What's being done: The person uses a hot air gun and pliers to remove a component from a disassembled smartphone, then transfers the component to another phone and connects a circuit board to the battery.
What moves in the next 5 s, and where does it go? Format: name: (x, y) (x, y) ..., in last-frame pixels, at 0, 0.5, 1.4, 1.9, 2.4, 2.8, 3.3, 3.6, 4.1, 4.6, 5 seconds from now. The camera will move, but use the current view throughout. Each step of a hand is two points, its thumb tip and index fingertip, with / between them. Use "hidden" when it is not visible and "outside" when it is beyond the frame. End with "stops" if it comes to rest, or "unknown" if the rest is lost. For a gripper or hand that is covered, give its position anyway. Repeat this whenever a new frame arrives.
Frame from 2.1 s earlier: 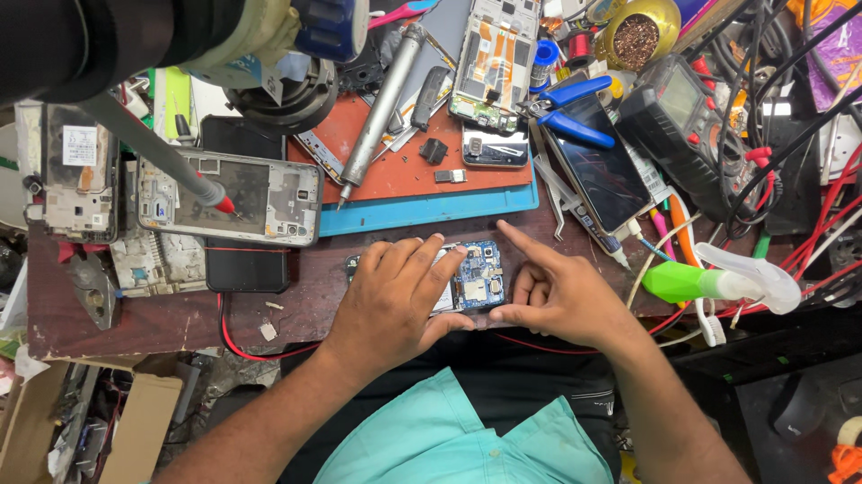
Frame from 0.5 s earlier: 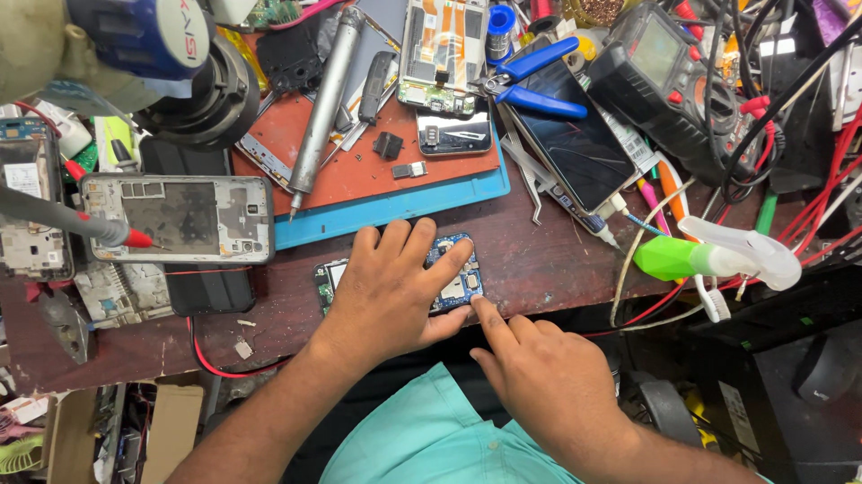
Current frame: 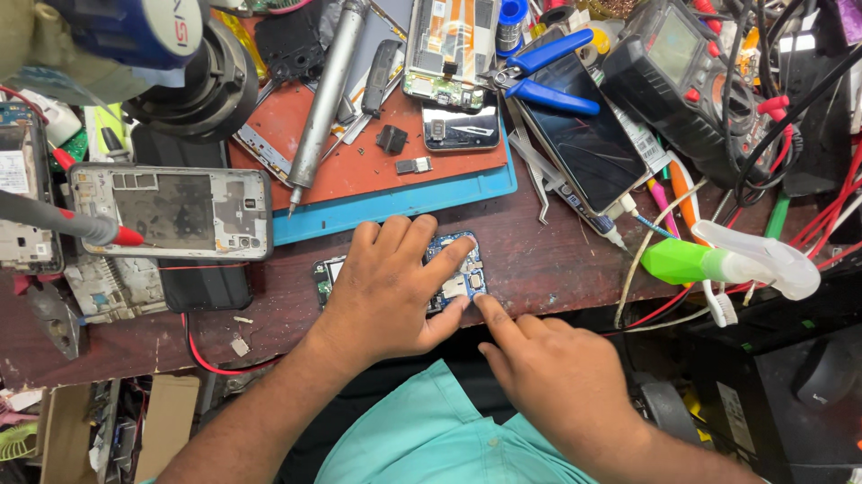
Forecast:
small blue circuit board: (459, 272) (456, 276) (451, 272) (449, 270) (446, 267) (444, 265) (442, 271) (472, 241) (453, 252) (476, 235) (461, 245)
left hand: (462, 306)/(464, 239) (437, 326)/(437, 253) (444, 313)/(426, 262) (490, 285)/(493, 257) (431, 301)/(421, 282) (433, 320)/(414, 222) (441, 314)/(427, 231) (440, 320)/(429, 245) (425, 305)/(400, 300) (427, 282)/(393, 281) (416, 279)/(416, 264)
right hand: (485, 350)/(483, 296) (462, 311)/(467, 243) (450, 253)/(453, 239) (428, 260)/(426, 244) (432, 256)/(431, 237) (447, 239)/(445, 226) (447, 247)/(446, 232) (479, 215)/(474, 206) (465, 228)/(462, 217) (488, 205)/(485, 195) (472, 218)/(467, 207)

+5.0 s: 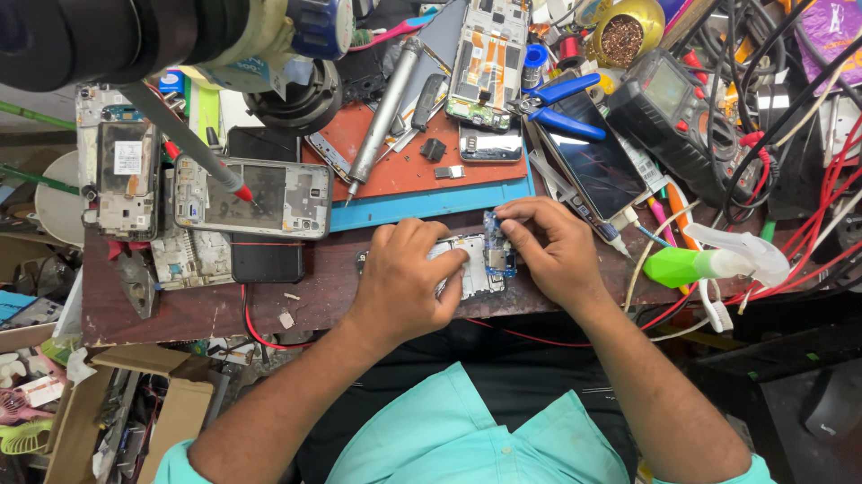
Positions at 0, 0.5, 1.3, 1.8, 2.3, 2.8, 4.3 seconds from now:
small blue circuit board: (498, 246) (496, 251) (500, 245) (488, 260) (484, 271) stops
left hand: (457, 273)/(459, 259) (459, 284)/(451, 265) (427, 272)/(454, 239) (451, 267)/(462, 224) (484, 304)/(484, 231) (483, 308)/(479, 223) (482, 308)/(485, 227)
right hand: (508, 224)/(503, 215) (501, 229)/(499, 221) (507, 228)/(506, 218) (495, 240)/(494, 230) (489, 247)/(487, 233) (538, 205)/(525, 180) (516, 223)/(509, 199)

